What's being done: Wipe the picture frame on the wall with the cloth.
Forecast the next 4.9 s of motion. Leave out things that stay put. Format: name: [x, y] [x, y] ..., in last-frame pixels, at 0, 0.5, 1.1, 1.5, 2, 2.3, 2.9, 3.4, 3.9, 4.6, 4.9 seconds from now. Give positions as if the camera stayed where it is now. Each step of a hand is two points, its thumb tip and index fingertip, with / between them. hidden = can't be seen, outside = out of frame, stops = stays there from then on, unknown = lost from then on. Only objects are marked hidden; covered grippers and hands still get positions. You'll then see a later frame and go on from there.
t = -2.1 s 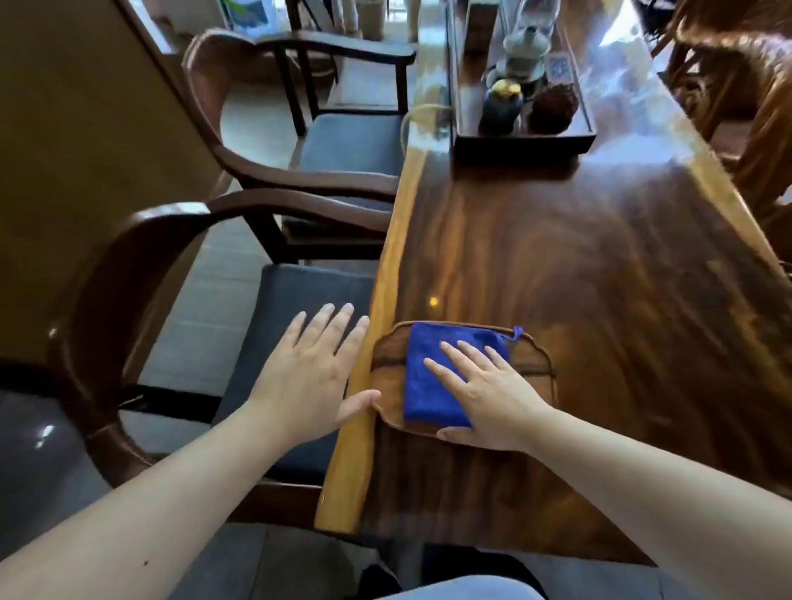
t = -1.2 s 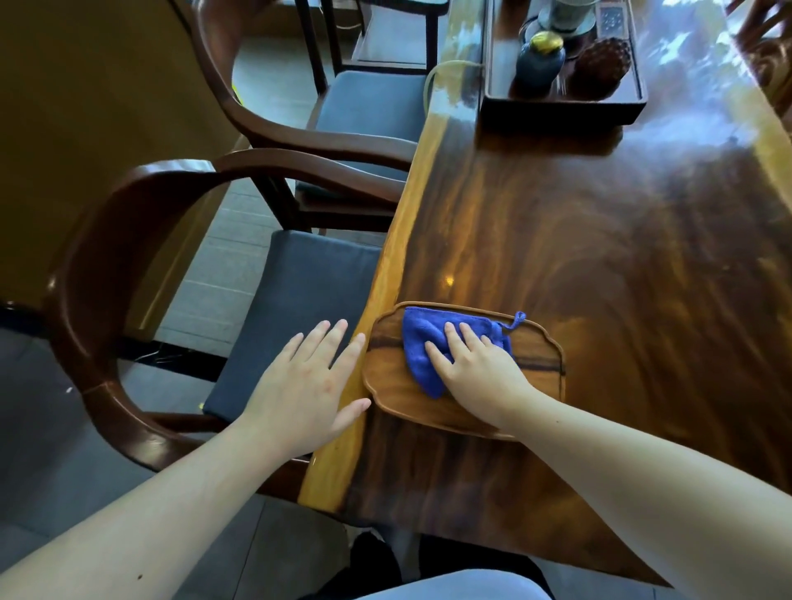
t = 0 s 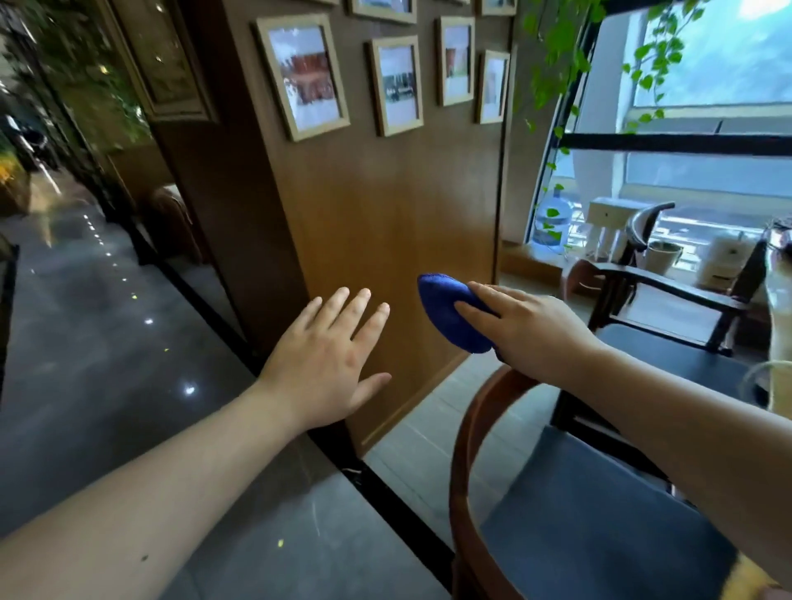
blue cloth: [458, 314] [398, 213] [373, 145] [391, 113] [405, 74] [398, 68] [403, 71] [401, 98] [402, 81] [428, 75] [450, 76]
left hand: [394, 374]/[382, 302] [333, 260]/[329, 202] [319, 156]/[314, 124] [352, 109]/[353, 74] [382, 90]/[374, 58] [386, 91]/[374, 47] [384, 97]/[378, 48] [385, 96]/[377, 48] [384, 97]/[377, 48] [394, 94]/[388, 54] [424, 84]/[419, 50]
right hand: [505, 340]/[465, 302] [438, 247]/[407, 201] [396, 172]/[378, 138] [407, 133]/[395, 105] [416, 91]/[407, 66] [401, 81]/[393, 62] [397, 88]/[396, 62] [394, 118]/[391, 93] [397, 99]/[396, 73] [428, 90]/[425, 69] [450, 92]/[446, 70]

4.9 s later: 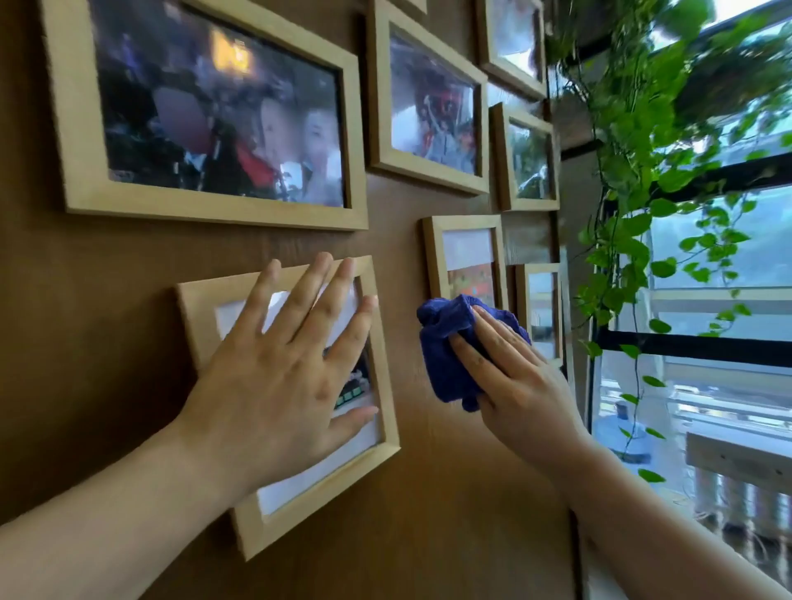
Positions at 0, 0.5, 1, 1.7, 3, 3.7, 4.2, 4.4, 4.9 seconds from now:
blue cloth: [468, 349] [496, 277] [472, 280] [476, 301] [475, 283] [533, 290] [561, 290] [537, 292] [542, 292]
left hand: [378, 396]/[360, 292] [460, 319]/[439, 251] [459, 322]/[435, 236] [456, 327]/[436, 242] [460, 329]/[438, 241] [507, 327]/[482, 254] [551, 316]/[550, 257] [546, 311]/[541, 255] [538, 319]/[534, 258]
right hand: [467, 376]/[454, 331] [499, 295]/[489, 263] [460, 310]/[456, 273] [463, 331]/[465, 287] [480, 294]/[467, 269] [543, 310]/[535, 278] [562, 312]/[564, 277] [541, 317]/[541, 281] [541, 310]/[539, 279]

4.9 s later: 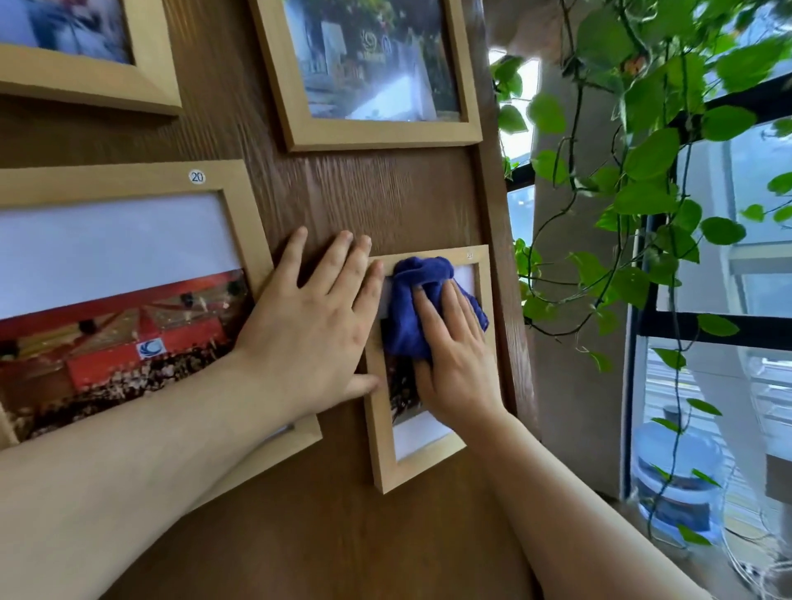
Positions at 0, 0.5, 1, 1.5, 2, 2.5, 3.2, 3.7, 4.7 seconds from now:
blue cloth: [427, 308] [425, 410] [433, 377] [455, 346] [443, 352] [446, 302] outside hidden hidden
left hand: [391, 373]/[378, 247] [395, 372]/[376, 244] [397, 375]/[373, 252] [398, 377]/[375, 252] [398, 376]/[376, 250] [381, 349]/[358, 234] outside unknown
right hand: [423, 344]/[423, 283] [424, 456]/[412, 396] [426, 416]/[424, 356] [463, 392]/[456, 333] [451, 387]/[439, 337] [459, 333]/[441, 286] [63, 342]/outside unknown

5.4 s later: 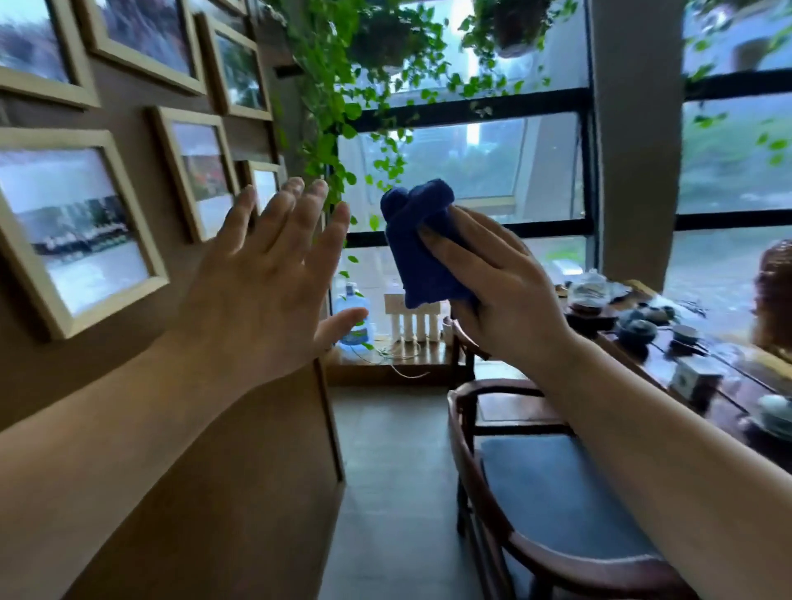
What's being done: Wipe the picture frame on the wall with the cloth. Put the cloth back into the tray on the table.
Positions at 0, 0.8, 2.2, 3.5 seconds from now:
blue cloth: [426, 245] hidden hidden outside

